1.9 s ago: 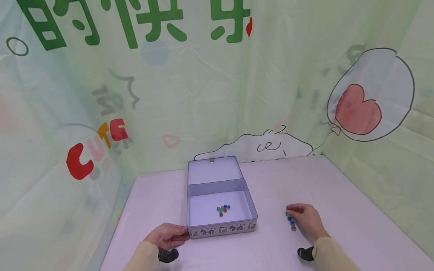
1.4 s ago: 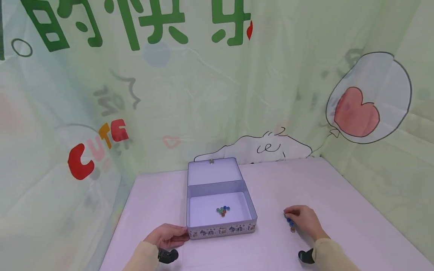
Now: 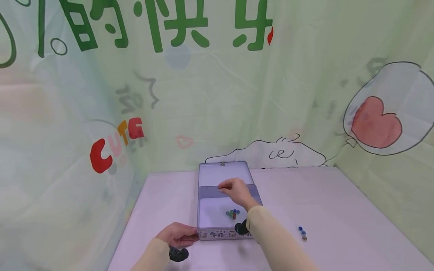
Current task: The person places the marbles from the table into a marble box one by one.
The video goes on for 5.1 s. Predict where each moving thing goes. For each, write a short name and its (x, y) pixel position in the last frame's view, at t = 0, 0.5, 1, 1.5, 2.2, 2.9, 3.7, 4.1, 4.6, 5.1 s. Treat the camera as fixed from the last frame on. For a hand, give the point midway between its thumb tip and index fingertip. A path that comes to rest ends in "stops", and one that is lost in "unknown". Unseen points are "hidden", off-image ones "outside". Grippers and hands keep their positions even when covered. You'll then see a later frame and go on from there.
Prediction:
green glass marble: (220, 190) (237, 218) stops
dark blue glass marble: (300, 228) (300, 228) (300, 228) (300, 228) (300, 228) (302, 229) (294, 205) (251, 189) (267, 218) (267, 218)
right hand: (229, 189) (225, 187) (242, 187) (297, 193) (312, 217) (310, 226) (300, 203) (258, 188) (236, 188) (253, 187)

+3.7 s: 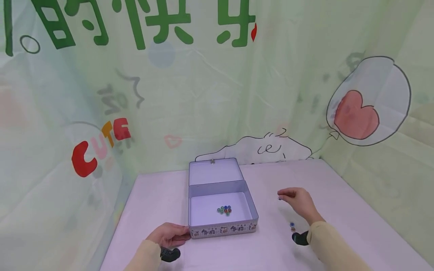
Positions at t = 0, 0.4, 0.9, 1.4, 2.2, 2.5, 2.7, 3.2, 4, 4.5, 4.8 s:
dark blue glass marble: (280, 198) (237, 186) (248, 214) stops
light blue glass marble: (292, 224) (292, 224) (292, 224) (292, 224) (292, 224) (292, 224) (292, 224) (293, 225) (294, 220) (293, 198) (265, 186)
right hand: (288, 196) (247, 183) (226, 184) (243, 183) (302, 207) (302, 219) (302, 221) (302, 224) (303, 219) (302, 197) (274, 184)

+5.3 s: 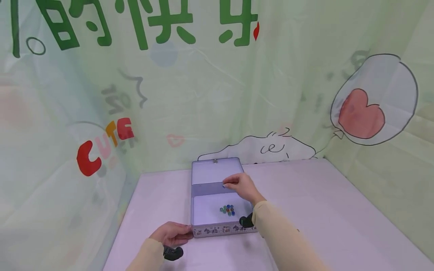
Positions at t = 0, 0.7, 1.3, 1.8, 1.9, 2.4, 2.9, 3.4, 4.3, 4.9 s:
light blue glass marble: (224, 186) (226, 216) stops
amber glass marble: (297, 231) (297, 231) (297, 231) (297, 231) (297, 231) (297, 231) (297, 231) (302, 214) (220, 189) (216, 208)
right hand: (234, 184) (226, 186) (249, 184) (307, 194) (309, 200) (310, 223) (307, 230) (312, 213) (230, 187) (229, 187)

